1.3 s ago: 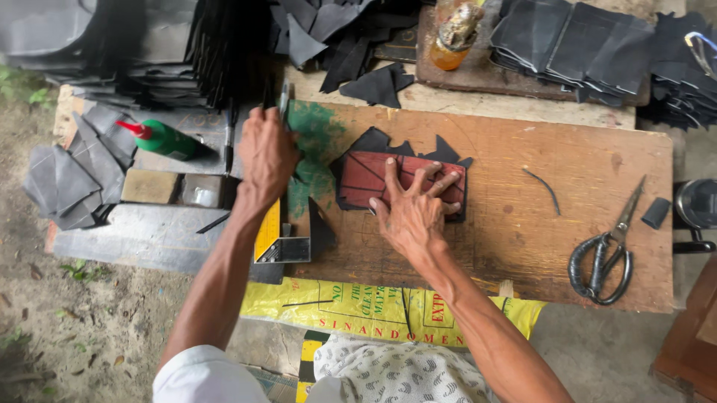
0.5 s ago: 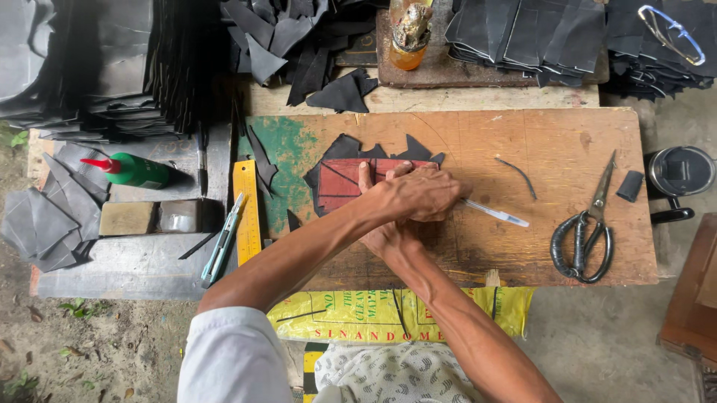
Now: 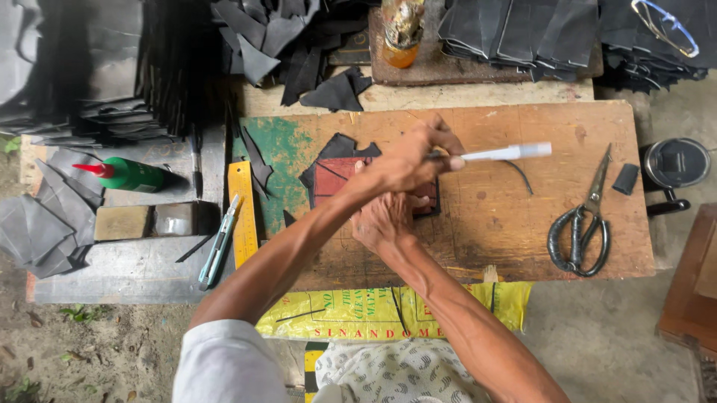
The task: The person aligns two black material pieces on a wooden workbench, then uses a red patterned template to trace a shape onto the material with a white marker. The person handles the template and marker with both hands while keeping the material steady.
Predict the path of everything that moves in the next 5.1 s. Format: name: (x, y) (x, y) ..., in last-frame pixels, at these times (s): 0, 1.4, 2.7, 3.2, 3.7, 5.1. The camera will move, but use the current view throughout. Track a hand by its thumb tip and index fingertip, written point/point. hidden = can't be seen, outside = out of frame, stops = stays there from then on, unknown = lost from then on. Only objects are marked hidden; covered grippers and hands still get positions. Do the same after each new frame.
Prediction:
white marker pen: (493, 154) (456, 191) (453, 192) (451, 196) (453, 173) (447, 132)
left hand: (459, 167)/(459, 164) (435, 194)/(427, 167) (423, 199)/(420, 186) (421, 200)/(426, 194) (437, 176)/(442, 177) (436, 148)/(441, 142)
right hand: (351, 208)/(359, 168) (350, 206)/(358, 167) (351, 208)/(359, 168) (351, 209)/(359, 170) (352, 210)/(359, 170) (355, 205)/(370, 189)

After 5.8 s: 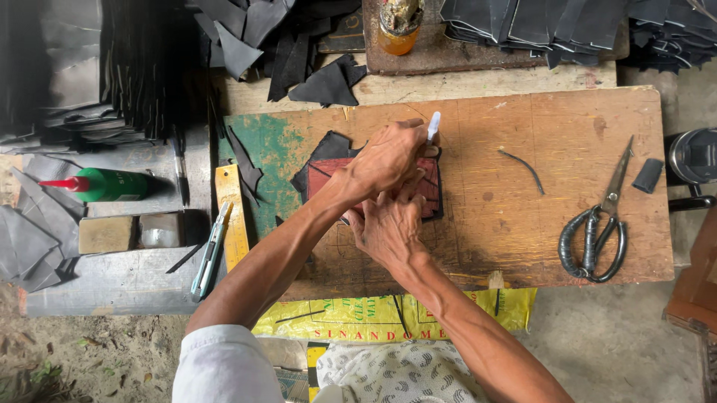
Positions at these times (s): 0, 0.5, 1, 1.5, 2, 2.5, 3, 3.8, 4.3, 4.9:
white marker pen: (431, 132) (395, 143) (370, 135) (368, 135) (337, 135) (299, 136) (275, 152) (295, 152) (328, 143) (288, 147)
left hand: (419, 164)/(428, 145) (402, 156)/(406, 151) (372, 152)/(378, 144) (374, 150)/(376, 144) (346, 154)/(355, 150) (318, 149)/(325, 148) (293, 159)/(300, 162) (311, 161)/(313, 158) (345, 155)/(348, 152) (300, 164)/(302, 164)
right hand: (347, 211)/(368, 189) (346, 211)/(368, 182) (347, 213)/(365, 169) (345, 213)/(362, 171) (350, 217)/(355, 174) (348, 220)/(347, 176) stops

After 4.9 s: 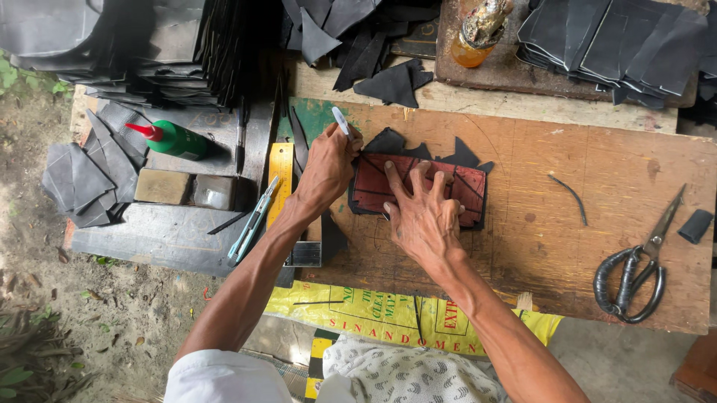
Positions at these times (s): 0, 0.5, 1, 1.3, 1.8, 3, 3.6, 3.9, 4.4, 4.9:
white marker pen: (344, 127) (377, 126) (390, 130) (429, 146) (429, 136) (435, 135) (483, 145) (492, 150) (508, 179) (515, 147)
left hand: (351, 145)/(353, 146) (375, 139)/(372, 145) (395, 145)/(398, 143) (423, 148)/(423, 153) (433, 150)/(432, 147) (445, 152)/(438, 150) (475, 164)/(472, 158) (483, 165)/(483, 157) (488, 199)/(488, 196) (490, 156)/(498, 155)
right hand: (388, 207)/(391, 164) (387, 206)/(393, 163) (387, 207)/(407, 167) (390, 209)/(408, 175) (389, 206)/(413, 172) (392, 206)/(418, 173) (391, 213)/(420, 173) (393, 216)/(420, 175) (390, 225)/(411, 185) (392, 221)/(412, 178)

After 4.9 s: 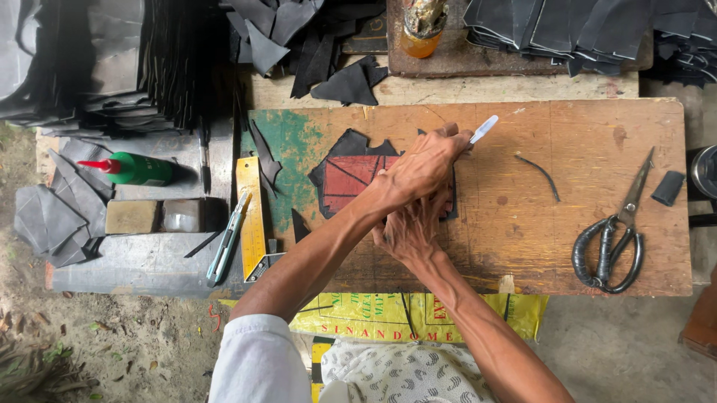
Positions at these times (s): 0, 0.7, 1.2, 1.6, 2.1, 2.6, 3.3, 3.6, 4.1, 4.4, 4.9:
white marker pen: (477, 135) (280, 159) (291, 160) (305, 158) (310, 153) (310, 184) (313, 176) (310, 133) (311, 147) (310, 203) (303, 205)
left hand: (455, 148)/(463, 145) (298, 164)/(305, 157) (303, 163)/(311, 157) (314, 165)/(318, 156) (318, 160)/(320, 155) (311, 198)/(316, 190) (318, 192)/(314, 194) (319, 148)/(317, 149) (319, 156)/(319, 152) (314, 211)/(318, 199) (306, 215)/(317, 203)
right hand: (370, 224)/(385, 178) (361, 208)/(348, 169) (347, 209)/(338, 163) stops

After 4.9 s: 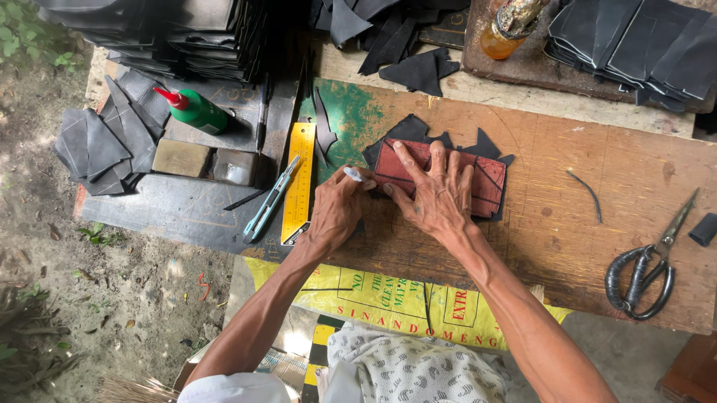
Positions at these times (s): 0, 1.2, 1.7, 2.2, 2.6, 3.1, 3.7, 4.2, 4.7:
white marker pen: (356, 176) (361, 174) (352, 169) (375, 163) (379, 165) (372, 162) (332, 157) (352, 167) (370, 175)
left hand: (355, 186)/(371, 176) (370, 186)/(373, 179) (367, 181)/(369, 178) (395, 169)/(403, 181) (401, 172)/(406, 180) (401, 175)/(407, 178) (363, 169)/(361, 172) (364, 179)/(366, 174) (373, 184)/(375, 178)
right hand: (390, 189)/(397, 143) (393, 187)/(399, 142) (395, 188)/(402, 145) (419, 200)/(430, 187) (420, 196)/(425, 186) (419, 191)/(425, 191) (410, 189)/(410, 176) (405, 199)/(395, 174) (403, 199)/(395, 173)

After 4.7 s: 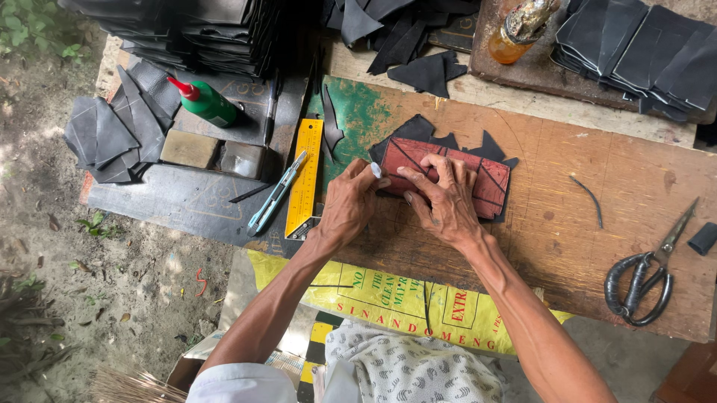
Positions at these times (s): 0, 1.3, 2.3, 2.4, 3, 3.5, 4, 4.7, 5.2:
white marker pen: (376, 172) (398, 183) (384, 169) (391, 173) (400, 179) (403, 175) (413, 179) (415, 176) (438, 192)
left hand: (379, 182)/(381, 175) (398, 192)/(400, 188) (375, 187)/(379, 179) (383, 184)/(381, 186) (404, 194)/(411, 185) (407, 191)/(405, 186) (412, 198)/(409, 189) (420, 193)/(417, 186) (420, 196)/(435, 196)
right hand: (408, 198)/(400, 172) (426, 198)/(417, 179) (427, 198)/(418, 183) (428, 198)/(419, 183) (424, 198)/(419, 186) (432, 201)/(421, 188) (436, 202)/(425, 188) (449, 206)/(437, 186) (455, 206)/(447, 198)

